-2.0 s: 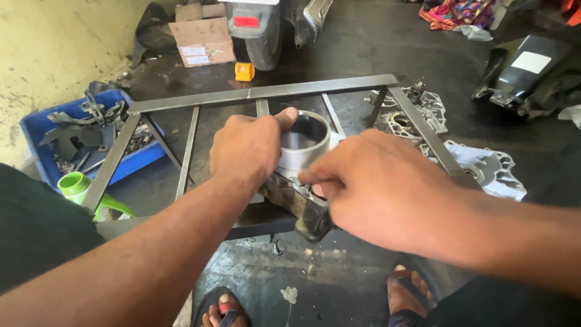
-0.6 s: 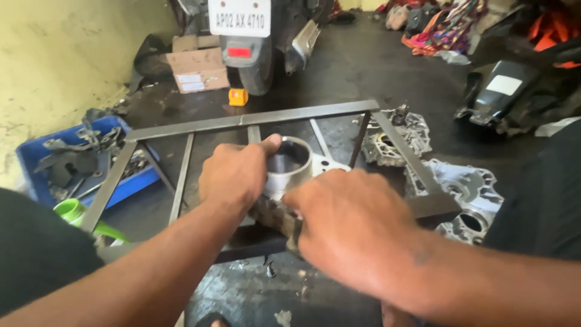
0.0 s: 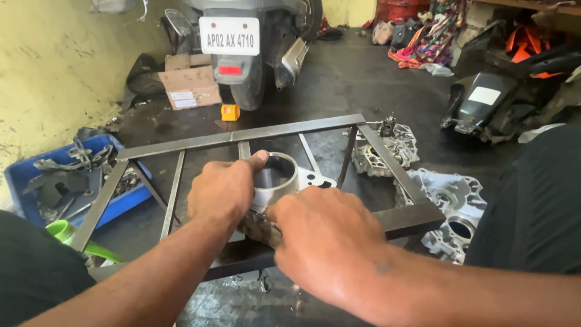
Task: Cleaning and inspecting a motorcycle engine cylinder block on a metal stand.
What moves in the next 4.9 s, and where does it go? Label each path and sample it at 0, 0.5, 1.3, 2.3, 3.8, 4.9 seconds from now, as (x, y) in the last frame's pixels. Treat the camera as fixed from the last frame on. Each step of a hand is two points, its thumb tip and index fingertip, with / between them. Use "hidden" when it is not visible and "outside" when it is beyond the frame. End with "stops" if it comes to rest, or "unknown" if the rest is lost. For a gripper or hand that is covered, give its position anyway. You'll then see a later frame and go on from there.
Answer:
metal engine cylinder block: (280, 205) (281, 201) (274, 203) (275, 203) (284, 218) (284, 218)
small thin metal scraper blade: hidden hidden hidden hidden (317, 179) (321, 210)
left hand: (261, 153)/(242, 175) (261, 150)/(245, 172) (259, 153)/(258, 173) (261, 152)/(265, 165) (228, 187)/(225, 199) (288, 321)/outside
right hand: (294, 243)/(283, 233) (293, 237)/(289, 231) (295, 243)/(288, 231) (300, 239)/(288, 229) (326, 187)/(315, 176) (340, 218)/(331, 202)

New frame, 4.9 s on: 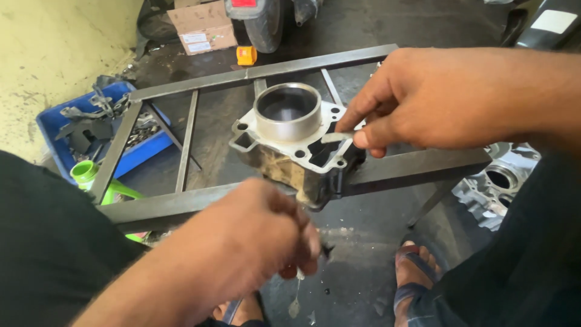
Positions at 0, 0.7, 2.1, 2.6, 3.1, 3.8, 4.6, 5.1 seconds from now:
small thin metal scraper blade: (338, 137) (318, 160) (328, 166) (304, 158) (295, 157) (317, 166) (313, 162) (309, 159)
left hand: (302, 240)/(307, 257) (287, 81)/(279, 84) (286, 84)/(289, 88) (284, 84)/(289, 92) (280, 84)/(287, 92) (287, 86)/(288, 90) (284, 85)/(287, 92) (282, 87)/(285, 94)
right hand: (358, 143)/(350, 130) (342, 167)/(331, 158) (358, 167)/(337, 164) (343, 163)/(322, 156) (340, 159)/(321, 159) (350, 168)/(324, 163) (347, 169)/(325, 158) (349, 175)/(333, 170)

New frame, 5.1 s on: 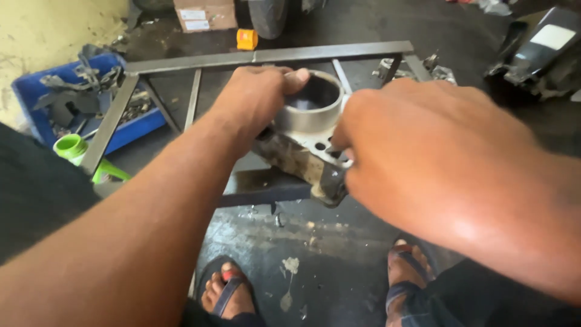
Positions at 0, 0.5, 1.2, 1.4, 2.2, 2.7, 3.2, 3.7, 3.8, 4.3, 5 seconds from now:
metal engine cylinder block: (314, 136) (311, 139) (313, 140) (312, 137) (311, 134) (303, 131) (309, 133) (303, 129) (297, 129) (305, 134) (311, 135)
small thin metal scraper blade: (338, 157) (331, 155) (331, 140) (323, 142) (320, 152) (317, 148) (315, 144) (312, 145) (311, 146) (309, 147) (320, 141)
left hand: (307, 76)/(305, 84) (305, 73)/(303, 81) (305, 68)/(302, 83) (302, 63)/(295, 83) (294, 64)/(289, 82) (292, 60)/(287, 80) (291, 62)/(286, 80) (284, 61)/(281, 81) (281, 63)/(280, 80) (287, 63)/(282, 79) (286, 64)/(281, 81)
right hand: (383, 179)/(361, 170) (372, 179)/(367, 173) (361, 142)/(331, 130) (351, 146)/(326, 137) (353, 165)/(318, 147) (324, 180)/(329, 163) (348, 153)/(314, 140) (328, 168)/(320, 155) (325, 153)/(303, 141) (337, 170)/(317, 153) (326, 138)/(310, 125)

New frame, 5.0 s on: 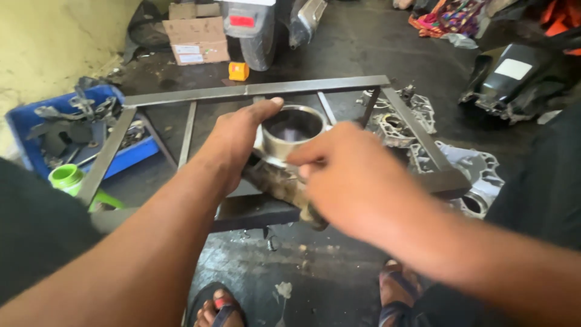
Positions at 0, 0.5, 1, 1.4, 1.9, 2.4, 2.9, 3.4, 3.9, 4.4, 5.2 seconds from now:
metal engine cylinder block: (296, 165) (307, 176) (307, 176) (307, 176) (307, 176) (307, 176) (307, 176) (293, 170) (288, 170) (286, 178) (285, 176)
small thin metal scraper blade: (304, 172) (311, 168) (317, 172) (315, 171) (310, 171) (307, 182) (306, 179) (301, 180) (296, 173) (287, 176) (290, 181)
left hand: (273, 101)/(269, 114) (269, 160)/(271, 148) (271, 203)/(271, 182) (276, 195)/(275, 173) (243, 160)/(252, 138) (245, 144)/(237, 139) (186, 128)/(183, 118) (298, 108)/(301, 124) (303, 109)/(307, 125) (300, 115)/(301, 122) (304, 110)/(300, 124)
right hand: (309, 169)/(294, 157) (329, 177)/(316, 167) (337, 186)/(320, 171) (339, 187)/(317, 172) (331, 182)/(311, 170) (324, 194)/(309, 178) (343, 180)/(312, 168) (334, 174)/(308, 170) (322, 169)/(305, 162) (326, 174)/(302, 165) (320, 178)/(309, 174)

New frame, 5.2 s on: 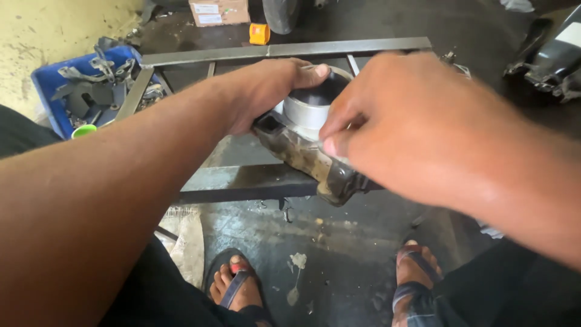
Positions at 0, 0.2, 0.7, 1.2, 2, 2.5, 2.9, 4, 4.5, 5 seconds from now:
metal engine cylinder block: (316, 134) (317, 130) (318, 126) (318, 130) (320, 122) (321, 122) (314, 117) (299, 127) (293, 126) (274, 127)
small thin metal scraper blade: (318, 144) (322, 138) (324, 137) (328, 139) (312, 122) hidden hidden hidden hidden hidden
left hand: (335, 66)/(329, 84) (327, 67)/(329, 83) (328, 69)/(326, 81) (326, 68)/(321, 89) (323, 72)/(326, 95) (314, 82)/(317, 103) (313, 75)/(315, 104) (315, 75)/(311, 87) (315, 77)/(321, 91) (320, 68)/(320, 101)
right hand: (353, 142)/(340, 138) (366, 133)/(337, 131) (359, 134)/(334, 129) (365, 129)/(339, 131) (342, 117)/(323, 111) (329, 122)/(319, 115) (322, 131)/(311, 116) (322, 123)/(308, 110) (314, 118)/(303, 103) (315, 126)/(306, 113)

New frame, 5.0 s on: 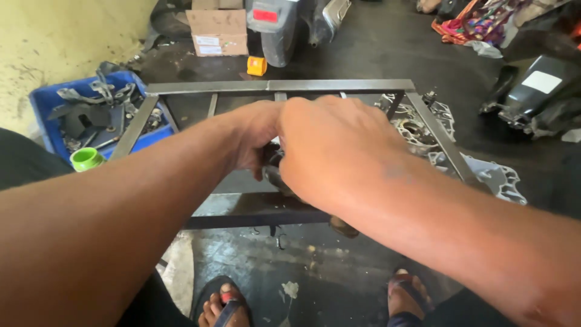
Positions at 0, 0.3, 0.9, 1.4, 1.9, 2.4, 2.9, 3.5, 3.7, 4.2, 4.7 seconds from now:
metal engine cylinder block: (290, 173) (309, 184) (316, 185) (318, 172) (320, 173) (327, 164) (319, 176) (322, 180) (316, 181) (317, 176) (315, 176)
left hand: (327, 115)/(323, 141) (327, 117)/(322, 125) (310, 138)/(311, 134) (324, 127)/(322, 132) (324, 127)/(326, 133) (315, 129)/(317, 140) (321, 121)/(307, 124) (326, 114)/(334, 130) (326, 112)/(333, 127) (327, 114)/(325, 128) (325, 108)/(320, 119)
right hand: (324, 170)/(315, 157) (315, 161)/(316, 151) (311, 155)/(308, 140) (335, 183)/(324, 176) (334, 165)/(320, 169) (299, 188)/(291, 178) (336, 181)/(320, 169) (329, 176)/(309, 175) (329, 184)/(312, 174) (344, 180)/(328, 173) (337, 178)/(323, 171)

